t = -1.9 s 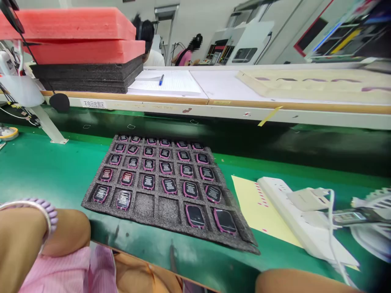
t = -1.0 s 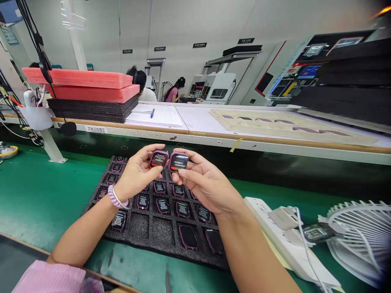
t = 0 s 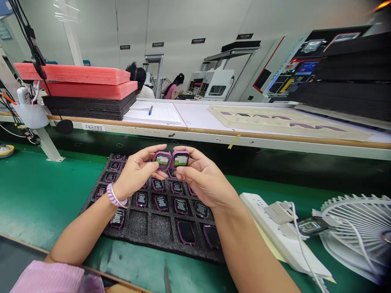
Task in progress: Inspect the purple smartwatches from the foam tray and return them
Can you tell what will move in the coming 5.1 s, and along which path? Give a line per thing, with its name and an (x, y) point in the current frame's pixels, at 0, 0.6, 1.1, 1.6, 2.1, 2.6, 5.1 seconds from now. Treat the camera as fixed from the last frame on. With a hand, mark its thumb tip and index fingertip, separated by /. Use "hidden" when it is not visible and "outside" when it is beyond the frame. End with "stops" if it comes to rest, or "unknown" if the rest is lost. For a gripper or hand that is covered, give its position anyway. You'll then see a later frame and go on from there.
purple smartwatch: (162, 160) (160, 158) (157, 121) (160, 98) (149, 106) (143, 116) (123, 140)
purple smartwatch: (180, 160) (179, 157) (185, 119) (194, 95) (179, 107) (174, 119) (235, 150)
left hand: (161, 164)/(166, 146) (160, 168)/(163, 143) (159, 131)/(159, 103) (163, 114)/(165, 75) (161, 119)/(154, 86) (158, 124)/(150, 102) (109, 135)/(123, 122)
right hand: (175, 169)/(174, 150) (176, 169)/(174, 149) (194, 108)/(185, 106) (192, 110)/(191, 82) (177, 127)/(177, 90) (172, 127)/(170, 105) (240, 151)/(202, 141)

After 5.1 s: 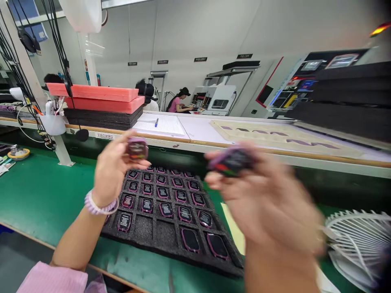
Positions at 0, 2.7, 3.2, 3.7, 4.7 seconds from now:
purple smartwatch: (137, 149) (146, 225) stops
purple smartwatch: (231, 161) (169, 231) stops
right hand: (234, 162)/(204, 153) (213, 212)/(207, 206) (213, 211)/(207, 206) (217, 209)/(210, 204) (276, 292)/(260, 272)

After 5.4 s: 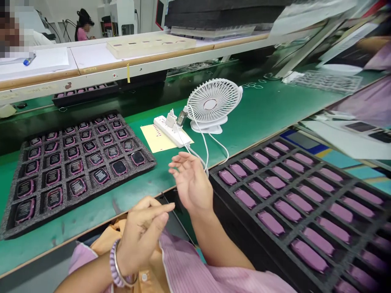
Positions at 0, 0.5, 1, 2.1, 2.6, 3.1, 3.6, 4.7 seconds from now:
purple smartwatch: (120, 167) (120, 167) (120, 167) (92, 169) (109, 169) (56, 129) (37, 125) (31, 125)
purple smartwatch: (138, 159) (138, 159) (138, 160) (116, 155) (126, 155) (84, 123) (68, 115) (68, 115)
left hand: (168, 211)/(178, 206) (135, 200)/(130, 212) (123, 169)/(118, 171) (105, 169)/(99, 163) (118, 174)/(112, 161) (65, 135)/(57, 120) (47, 127)/(36, 111) (42, 127)/(27, 110)
right hand: (193, 156)/(177, 155) (157, 230)/(163, 237) (137, 159)/(142, 158) (108, 158)/(110, 149) (120, 158)/(119, 149) (75, 127)/(75, 113) (56, 112)/(56, 101) (54, 114)/(58, 104)

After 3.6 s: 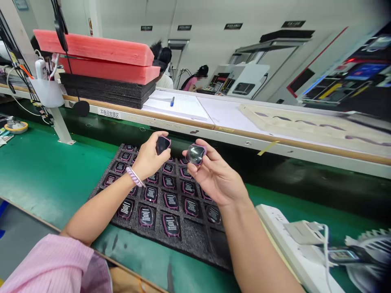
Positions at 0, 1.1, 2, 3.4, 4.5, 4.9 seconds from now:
purple smartwatch: (162, 145) (162, 145) (162, 146) (168, 150) (179, 154) (179, 155)
purple smartwatch: (196, 154) (201, 157) (198, 160) (199, 162) (201, 156) (200, 157)
left hand: (167, 150)/(168, 134) (167, 149)/(167, 133) (168, 150)/(167, 135) (173, 154)/(173, 139) (179, 158)/(180, 145) (180, 157)/(182, 146)
right hand: (200, 153)/(199, 140) (207, 159)/(201, 145) (205, 163)/(197, 151) (207, 164)/(199, 151) (202, 162)/(199, 146) (202, 158)/(198, 146)

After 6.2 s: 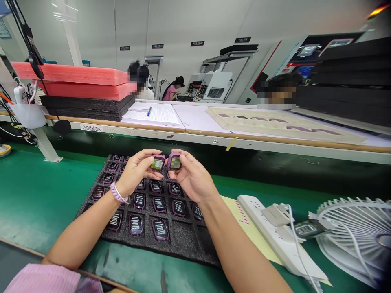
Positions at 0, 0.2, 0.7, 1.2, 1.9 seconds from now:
right hand: (178, 156)/(173, 152) (174, 160)/(173, 152) (171, 165)/(172, 153) stops

